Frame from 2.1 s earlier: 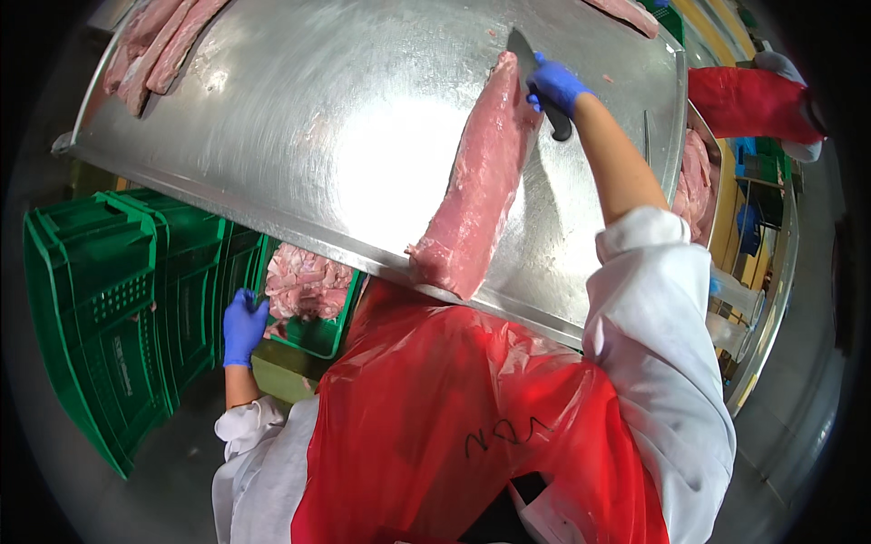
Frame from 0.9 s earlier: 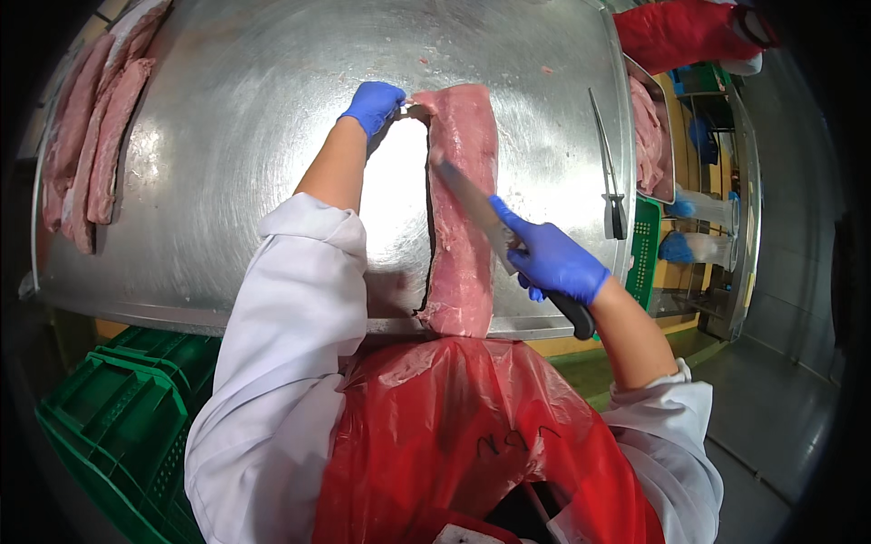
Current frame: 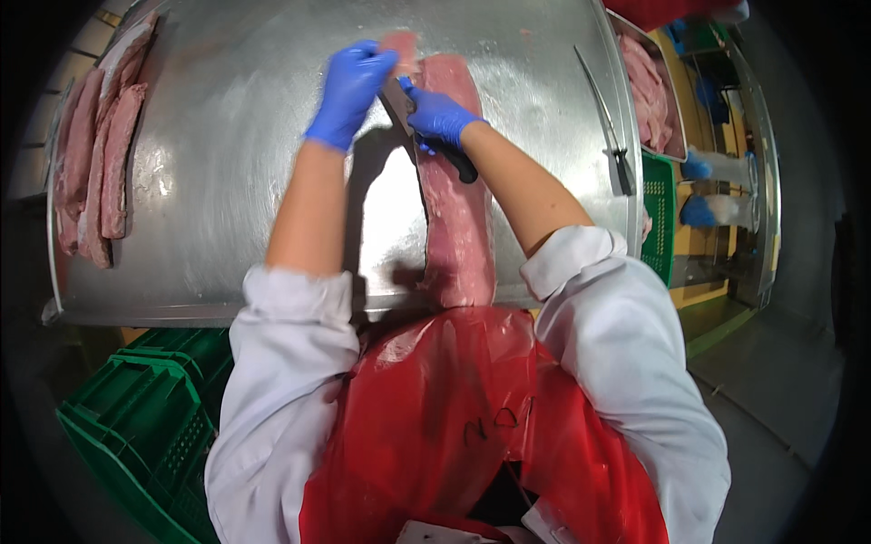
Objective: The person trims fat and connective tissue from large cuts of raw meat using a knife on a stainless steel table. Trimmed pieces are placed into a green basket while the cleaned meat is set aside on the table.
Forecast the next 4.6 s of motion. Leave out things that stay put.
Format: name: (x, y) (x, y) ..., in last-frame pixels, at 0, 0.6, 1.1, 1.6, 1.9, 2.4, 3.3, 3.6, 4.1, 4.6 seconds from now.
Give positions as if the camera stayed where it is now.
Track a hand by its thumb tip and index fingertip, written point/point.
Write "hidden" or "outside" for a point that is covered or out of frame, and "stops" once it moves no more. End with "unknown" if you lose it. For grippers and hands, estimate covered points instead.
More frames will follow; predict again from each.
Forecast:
black-handled butcher knife: (419, 125) (560, 198) (617, 262) (600, 239) (553, 219) (515, 167) (599, 247) (559, 177) (492, 176) (482, 246)
large pork loin: (456, 190) (446, 183) (372, 167) (337, 158) (332, 161) (402, 192) (424, 201) (420, 183) (419, 188) (396, 188)
long thin strip of fat: hidden hidden hidden hidden hidden hidden hidden hidden (477, 103) (454, 110)
left hand: (389, 57)/(395, 63) (480, 213)/(446, 150) (366, 165)/(320, 146) (341, 190)/(315, 152) (336, 207)/(314, 165) (386, 253)/(379, 197) (483, 201)/(471, 167) (484, 128)/(467, 127) (499, 109)/(473, 112) (493, 87)/(483, 93)
right hand: (410, 118)/(408, 80) (560, 210)/(571, 171) (614, 276)/(627, 248) (594, 259)/(603, 229) (555, 234)/(561, 199) (516, 174)/(517, 139) (600, 268)/(605, 229) (552, 184)/(566, 155) (487, 171)/(473, 150) (486, 257)/(475, 207)

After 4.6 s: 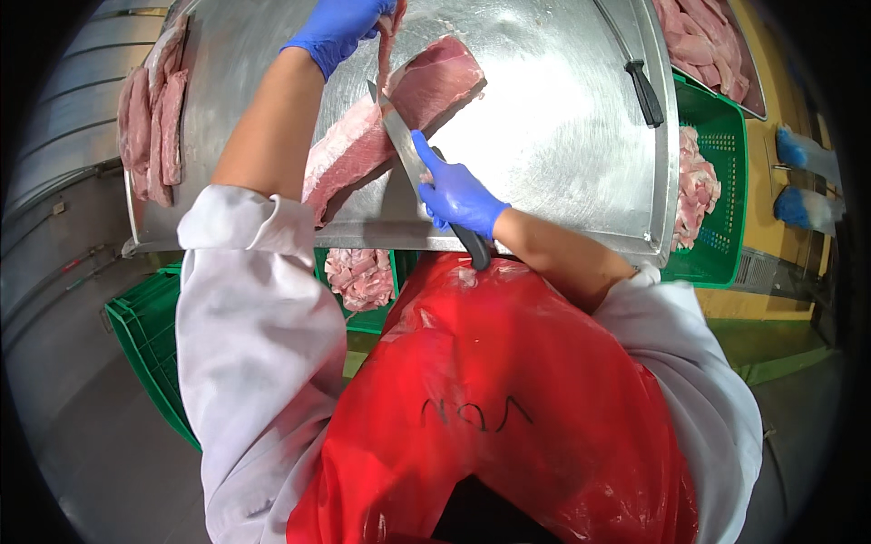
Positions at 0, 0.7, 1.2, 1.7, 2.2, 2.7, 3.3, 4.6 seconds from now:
black-handled butcher knife: (422, 174) (368, 181) (339, 219) (305, 196) (287, 220) (559, 252) (486, 195) (700, 124)
large pork loin: (381, 129) (381, 129) (381, 129) (381, 129) (381, 129) (381, 129) (353, 121) (398, 117)
long thin strip of fat: (386, 41) (358, 73) (315, 96) (283, 104) (255, 115) (489, 113) (531, 114) hidden
left hand: (390, 9)/(389, 17) outside outside (87, 76)/(101, 53) unknown
right hand: (422, 186)/(418, 133) (358, 175)/(368, 127) (332, 220)/(333, 171) (292, 204)/(301, 161) (271, 237)/(272, 207) (577, 267)/(546, 219) (518, 204)/(478, 172) (686, 126)/(717, 106)

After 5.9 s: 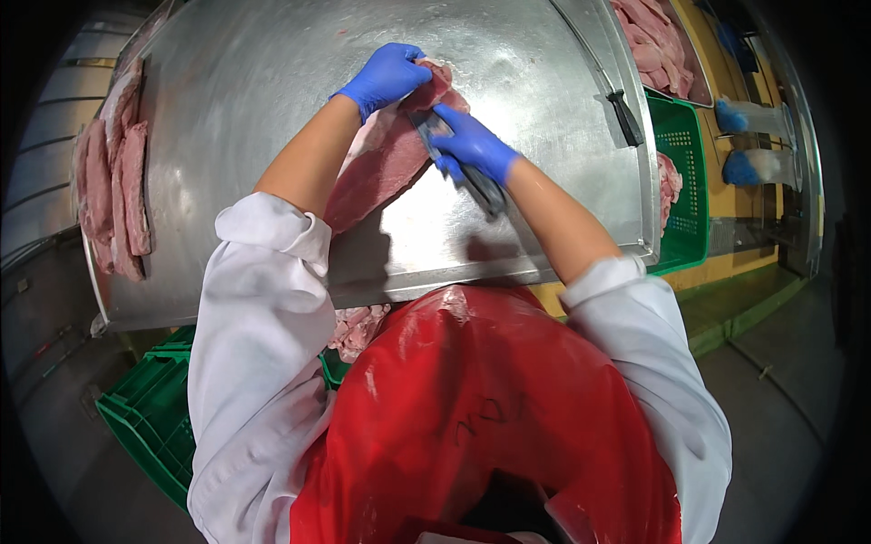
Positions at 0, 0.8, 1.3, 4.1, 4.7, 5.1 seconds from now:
black-handled butcher knife: (442, 147) (417, 205) (363, 176) (557, 256) (448, 211) (549, 121)
large pork loin: (374, 166) (338, 191) stops
wide strip of fatty meat: (430, 84) (368, 88) (350, 106) (485, 179) (528, 149) (528, 149)
tiny meat scrap: hidden hidden hidden hidden (449, 219) (315, 347)
left hand: (419, 72)/(420, 72) (376, 44)/(392, 50) (360, 26)/(380, 35) (303, 239)/(316, 231) (443, 237)/(439, 226) (324, 351)/(311, 348)
right hand: (438, 146)/(431, 112) (411, 199)/(400, 151) (369, 192)/(365, 152) (587, 268)/(550, 232) (483, 226)/(444, 205) (551, 142)/(561, 100)

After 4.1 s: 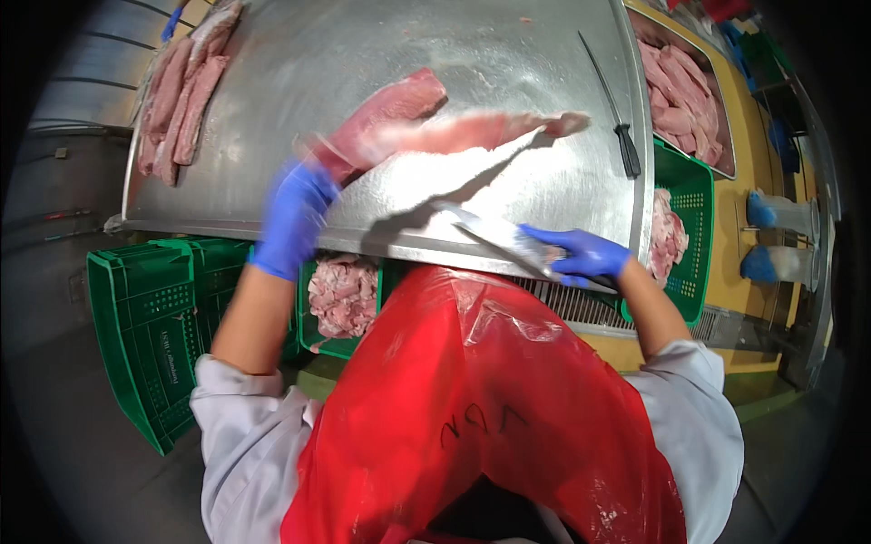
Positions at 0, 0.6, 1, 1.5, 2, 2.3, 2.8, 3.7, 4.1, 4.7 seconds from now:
black-handled butcher knife: (528, 249) (445, 194) (551, 135) (529, 91) (545, 75) (657, 137) (731, 322) (604, 166) (519, 118) (533, 145)
large pork loin: (361, 133) (361, 133) (361, 133) (355, 137) (361, 135) (373, 130) (376, 132) (381, 134) (405, 162) (430, 143)
wide strip of fatty meat: (456, 133) (517, 143) (517, 143) (496, 136) (489, 130) (531, 132) (555, 130) hidden hidden hidden
tiny meat scrap: hidden (441, 195) (294, 284) hidden hidden hidden hidden hidden hidden hidden
left hand: (313, 152)/(326, 155) (431, 208)/(431, 200) (300, 289)/(290, 285) (337, 174)/(313, 147) (360, 172)/(337, 138) (383, 126)/(362, 98) (589, 118)/(603, 110) (378, 170)/(355, 133) (440, 164)/(417, 133) (487, 117)/(495, 112)
right hand: (556, 268)/(526, 225) (472, 216)/(443, 187) (548, 152)/(567, 121) (519, 79)/(548, 58) (531, 75)/(570, 61) (660, 127)/(685, 118) (726, 319)/(751, 319) (585, 186)/(608, 162) (505, 118)/(525, 100) (515, 146)/(545, 137)

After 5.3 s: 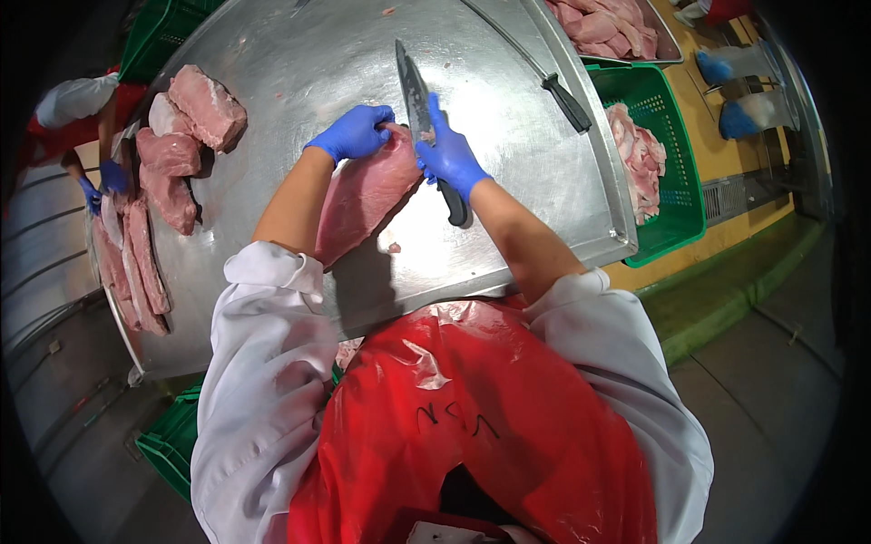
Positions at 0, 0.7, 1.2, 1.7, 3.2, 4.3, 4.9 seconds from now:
black-handled butcher knife: (426, 133) (424, 191) (380, 219) (376, 161) (380, 158) (379, 216) (367, 234)
large pork loin: (354, 204) (343, 216) (326, 226) (323, 233) (349, 233) (349, 233) (370, 215)
short strip of meat and sinew: hidden (334, 158) (274, 169) (214, 321) stops
meat flap with silverskin: hidden hidden hidden hidden (371, 277) (350, 280) (370, 280)
left hand: (385, 133)/(389, 131) (371, 124)/(379, 117) (324, 98)/(328, 93) (303, 268)/(305, 263) (301, 228)/(294, 224) (315, 243)/(315, 238) (349, 257)/(346, 247)
right hand: (423, 148)/(440, 101) (417, 203)/(412, 155) (379, 233)/(370, 184) (378, 167)/(366, 125) (398, 178)/(361, 141) (412, 211)/(370, 210) (382, 245)/(349, 213)

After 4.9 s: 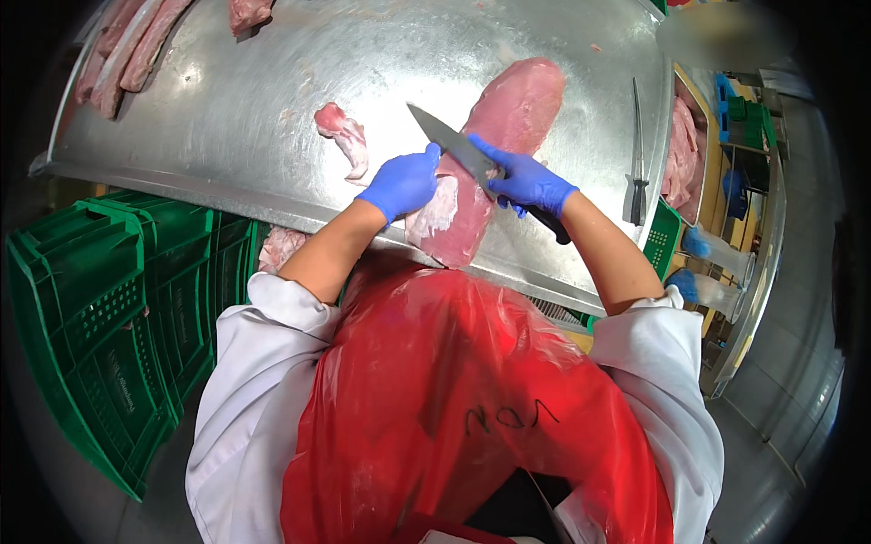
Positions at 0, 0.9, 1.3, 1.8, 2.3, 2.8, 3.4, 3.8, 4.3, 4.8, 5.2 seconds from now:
black-handled butcher knife: (487, 170) (501, 226) (482, 228) (460, 330) (506, 215) (508, 209) (510, 285) (507, 196) (508, 215) (555, 208) (510, 178)
large pork loin: (486, 156) (479, 166) (479, 166) (479, 166) (494, 162) (514, 143) (516, 149) (516, 149) (516, 149) (516, 149) (459, 132)
short strip of meat and sinew: (347, 139) (270, 241) (249, 277) hidden hidden hidden hidden hidden hidden hidden hidden
meat flap with silverskin: (434, 207) (434, 204) (434, 204) (434, 204) (446, 199) (473, 193) (479, 202) (475, 205) (497, 220) (328, 299) hidden
right hand: (499, 190)/(479, 141) (503, 238)/(493, 185) (483, 253)/(487, 201) (465, 342)/(476, 290) (497, 247)/(524, 209) (507, 236)/(518, 192) (514, 300)/(519, 255) (510, 218)/(520, 173) (509, 241)/(506, 198) (541, 228)/(561, 182) (502, 194)/(543, 162)

